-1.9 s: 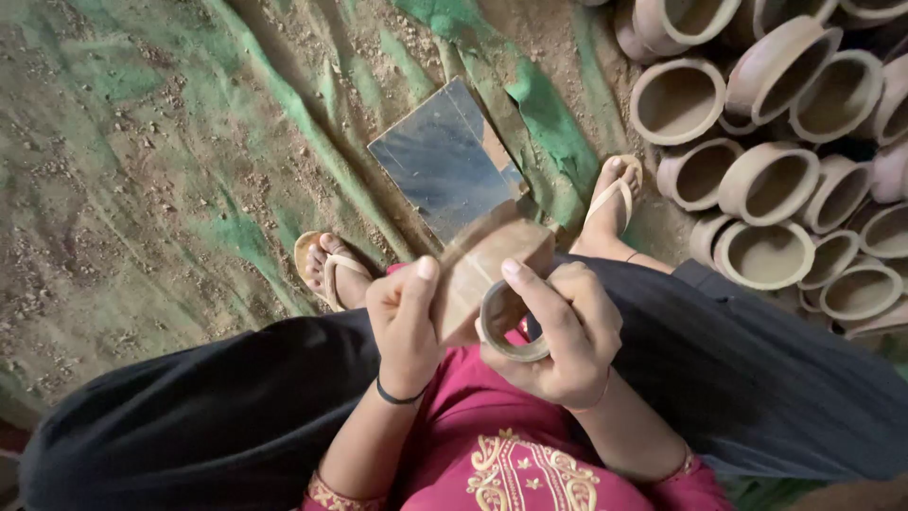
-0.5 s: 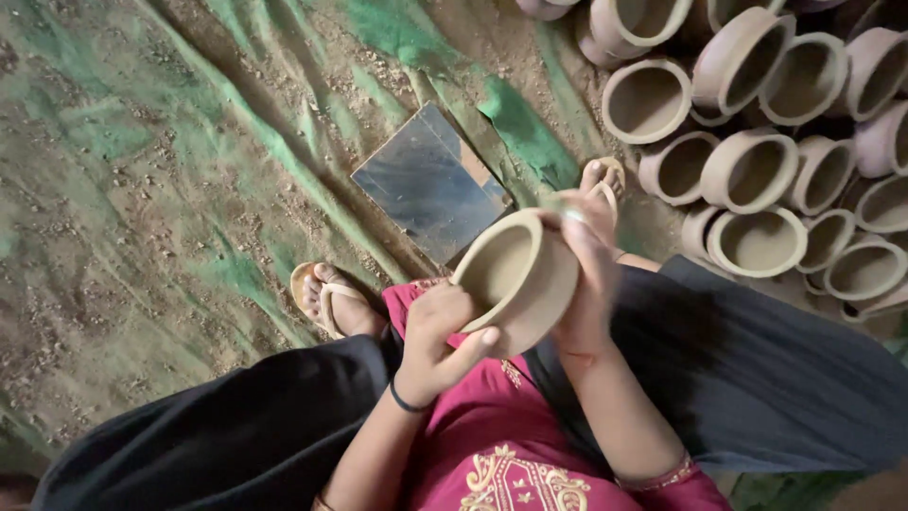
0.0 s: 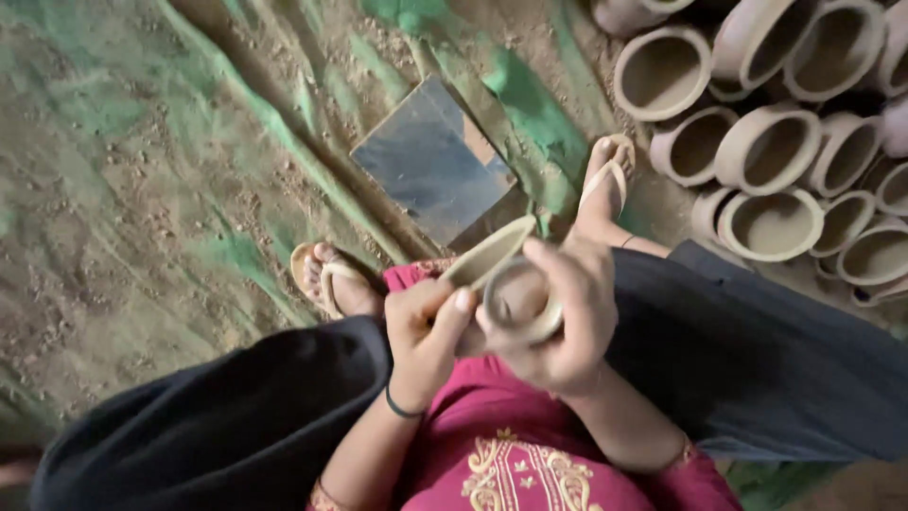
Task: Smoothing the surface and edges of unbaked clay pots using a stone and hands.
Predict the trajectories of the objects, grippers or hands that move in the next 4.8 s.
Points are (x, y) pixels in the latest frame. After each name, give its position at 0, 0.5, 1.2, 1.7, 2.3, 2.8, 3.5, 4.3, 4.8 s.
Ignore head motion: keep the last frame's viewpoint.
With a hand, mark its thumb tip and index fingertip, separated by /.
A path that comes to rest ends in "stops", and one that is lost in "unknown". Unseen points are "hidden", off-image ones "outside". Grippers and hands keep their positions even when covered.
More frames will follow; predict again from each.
unbaked clay pot: (499, 277) (494, 282) (510, 282) (486, 279) (492, 297) (486, 296) (489, 298) (498, 297) (505, 314)
metal ring scraper: (522, 299) (524, 339) (622, 243) (566, 342) (541, 338) (548, 335) (534, 330) (593, 211) (503, 339)
left hand: (465, 293)/(462, 318) (458, 300)/(454, 342) (517, 336)/(488, 343) (523, 362)/(494, 326) (530, 384)/(501, 341) (533, 367)/(501, 331) (535, 372)/(510, 325) (492, 297)/(497, 254) (456, 297)/(522, 309)
right hand: (483, 301)/(539, 245) (481, 325)/(521, 285) (665, 256)/(614, 212) (531, 347)/(555, 303) (512, 341)/(528, 301) (516, 340)/(531, 299) (504, 337)/(514, 300) (581, 223)/(602, 157) (476, 360)/(498, 284)

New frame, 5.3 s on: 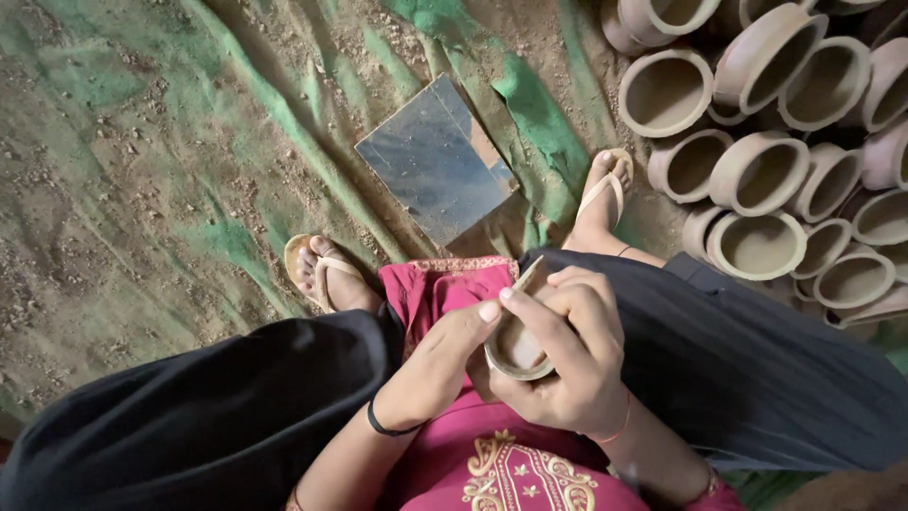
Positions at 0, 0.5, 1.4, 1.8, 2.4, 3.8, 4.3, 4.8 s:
unbaked clay pot: (514, 324) (519, 315) (500, 296) (495, 297) (486, 300) (527, 307) (499, 288) (528, 243)
metal ring scraper: (521, 342) (525, 344) (542, 352) (544, 344) (551, 360) (504, 220) (540, 357) (563, 355)
left hand: (488, 309)/(512, 348) (529, 416)/(531, 301) (505, 380)/(505, 282) (505, 374)/(502, 280) (485, 374)/(499, 259) (547, 385)/(518, 361) (455, 264)/(510, 247) (516, 231)/(541, 231)
right hand: (495, 345)/(506, 290) (495, 380)/(500, 296) (508, 384)/(527, 303) (512, 370)/(525, 301) (507, 363)/(545, 307) (538, 223)/(500, 203) (534, 363)/(538, 306) unknown

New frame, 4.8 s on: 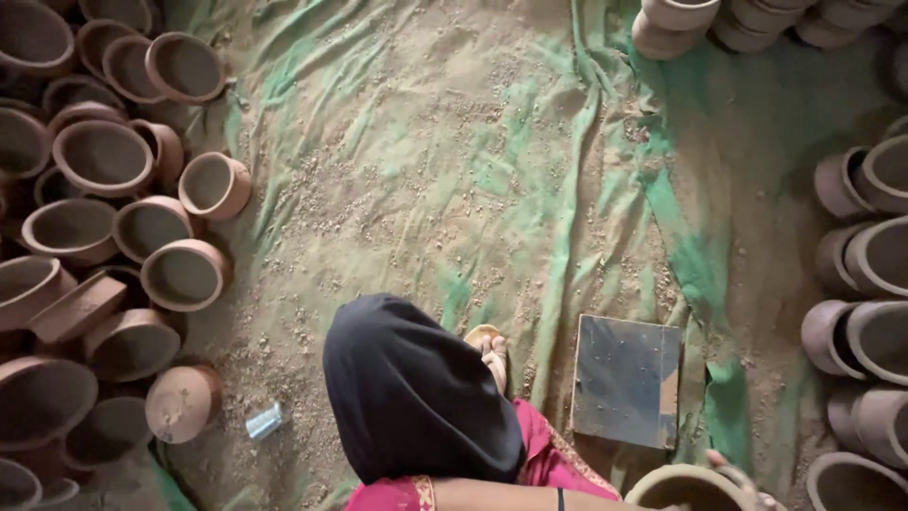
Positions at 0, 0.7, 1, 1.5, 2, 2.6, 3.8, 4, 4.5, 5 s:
unbaked clay pot: (687, 493) (657, 483) (673, 505) (705, 505) outside outside outside outside outside outside
left hand: (688, 473)/(703, 495) (598, 395)/(672, 442) (594, 447)/(649, 479) outside/(708, 505) (627, 465)/(674, 481) outside outside outside outside outside

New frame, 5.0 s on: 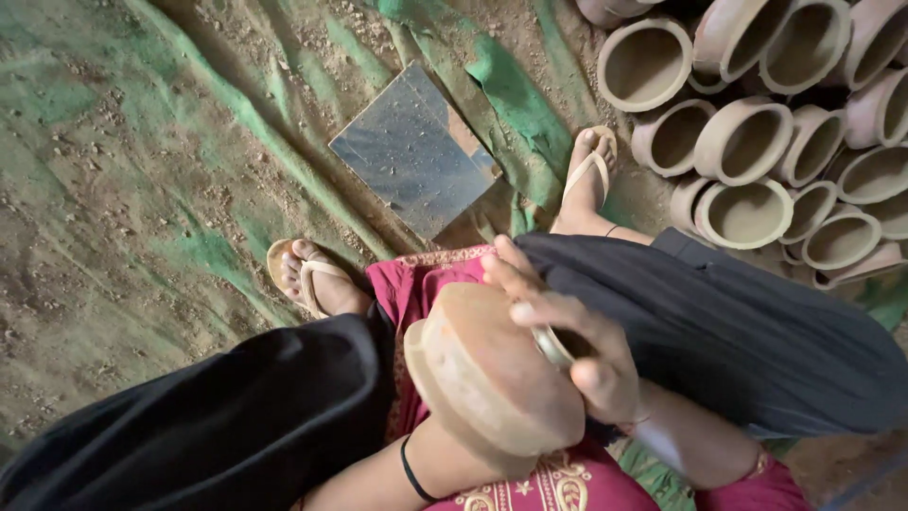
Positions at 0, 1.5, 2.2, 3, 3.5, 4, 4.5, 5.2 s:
unbaked clay pot: (494, 373) (519, 374) (490, 347) (483, 399) (476, 345) (481, 386) (497, 339) (490, 354)
metal ring scraper: (562, 345) (502, 287) (574, 378) (576, 402) (541, 295) (568, 396) (516, 264) (575, 365)
left hand: (499, 503)/(541, 398) (541, 428)/(568, 383) (410, 366)/(480, 316) (535, 471)/(554, 405) (520, 419)/(525, 321) (540, 482)/(523, 339) (523, 448)/(541, 375) (520, 445)/(532, 342)
right hand: (585, 362)/(511, 312) (524, 280)/(472, 275) (577, 414)/(545, 333) (598, 441)/(536, 367) (570, 313)/(491, 266) (571, 439)/(519, 354) (535, 268)/(486, 234) (588, 401)/(536, 307)

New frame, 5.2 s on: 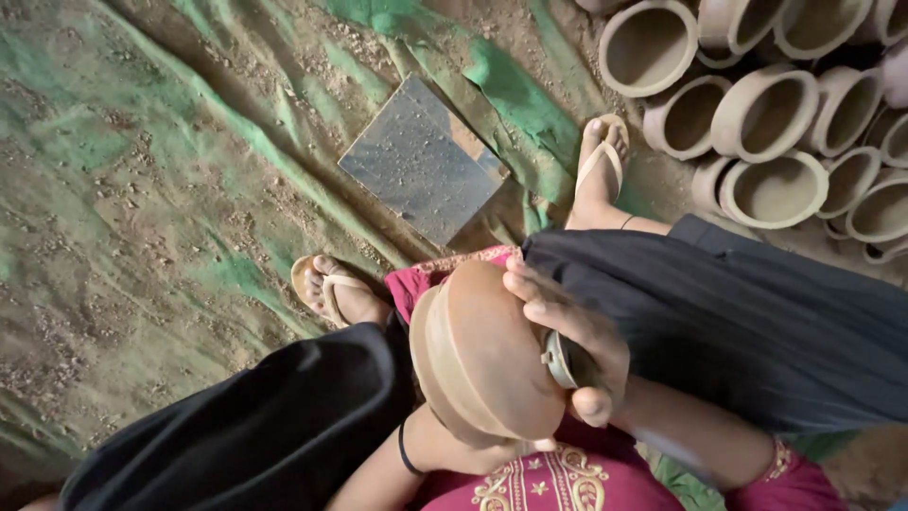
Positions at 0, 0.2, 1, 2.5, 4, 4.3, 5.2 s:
unbaked clay pot: (488, 352) (506, 349) (488, 335) (486, 283) (510, 293) (512, 271) (476, 285)
metal ring scraper: (569, 359) (508, 272) (546, 318) (539, 346) hidden (538, 179) (561, 284)
left hand: (528, 442)/(533, 337) (522, 425)/(553, 385) (437, 291)/(474, 292) (412, 282)/(458, 255) (526, 366)/(491, 369) (469, 351)/(463, 323) (401, 269)/(450, 247)
right hand: (583, 395)/(528, 302) (533, 279)/(481, 241) (526, 365)/(484, 305) (516, 351)/(522, 296) (516, 244)/(475, 228) (551, 180)/(498, 183) (553, 325)/(552, 241)

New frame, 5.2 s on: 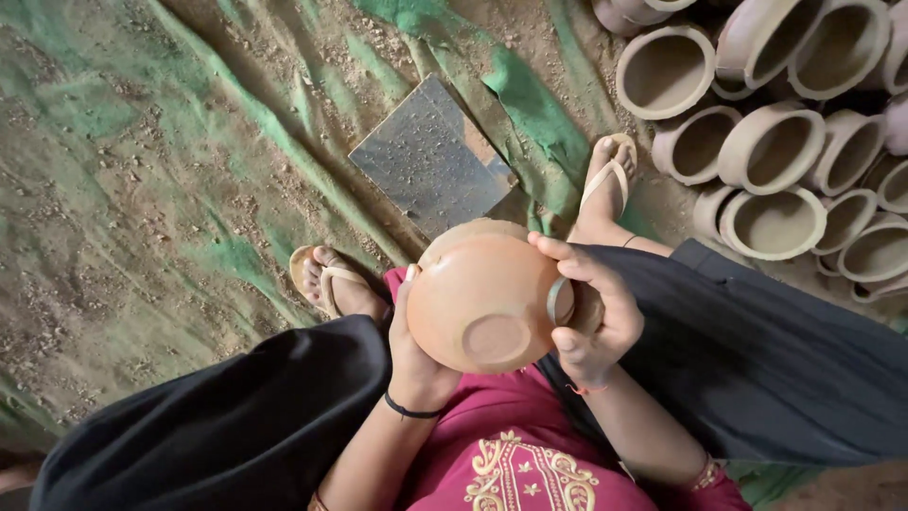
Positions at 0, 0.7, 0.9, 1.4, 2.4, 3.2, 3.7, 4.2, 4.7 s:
unbaked clay pot: (485, 297) (499, 305) (508, 320) (500, 327) (469, 291) (486, 282) (459, 293) (474, 289) (477, 293)
metal ring scraper: (573, 304) (581, 302) (548, 295) (532, 317) hidden (472, 193) (533, 336) (510, 348) hidden
left hand: (410, 273)/(460, 255) (426, 285)/(469, 262) (441, 292)/(474, 269) (433, 298)/(466, 276) (400, 321)/(434, 281) (435, 310)/(482, 289) (400, 263)/(437, 250) (432, 270)/(470, 278) (509, 344)/(502, 292)
right hand: (562, 344)/(567, 261) (553, 315)/(554, 267) (521, 322)/(523, 267) (509, 340)/(502, 286) (471, 218)/(453, 195) (481, 205)/(461, 178) (510, 322)/(513, 274) (480, 338)/(484, 320) (514, 205)/(468, 205)

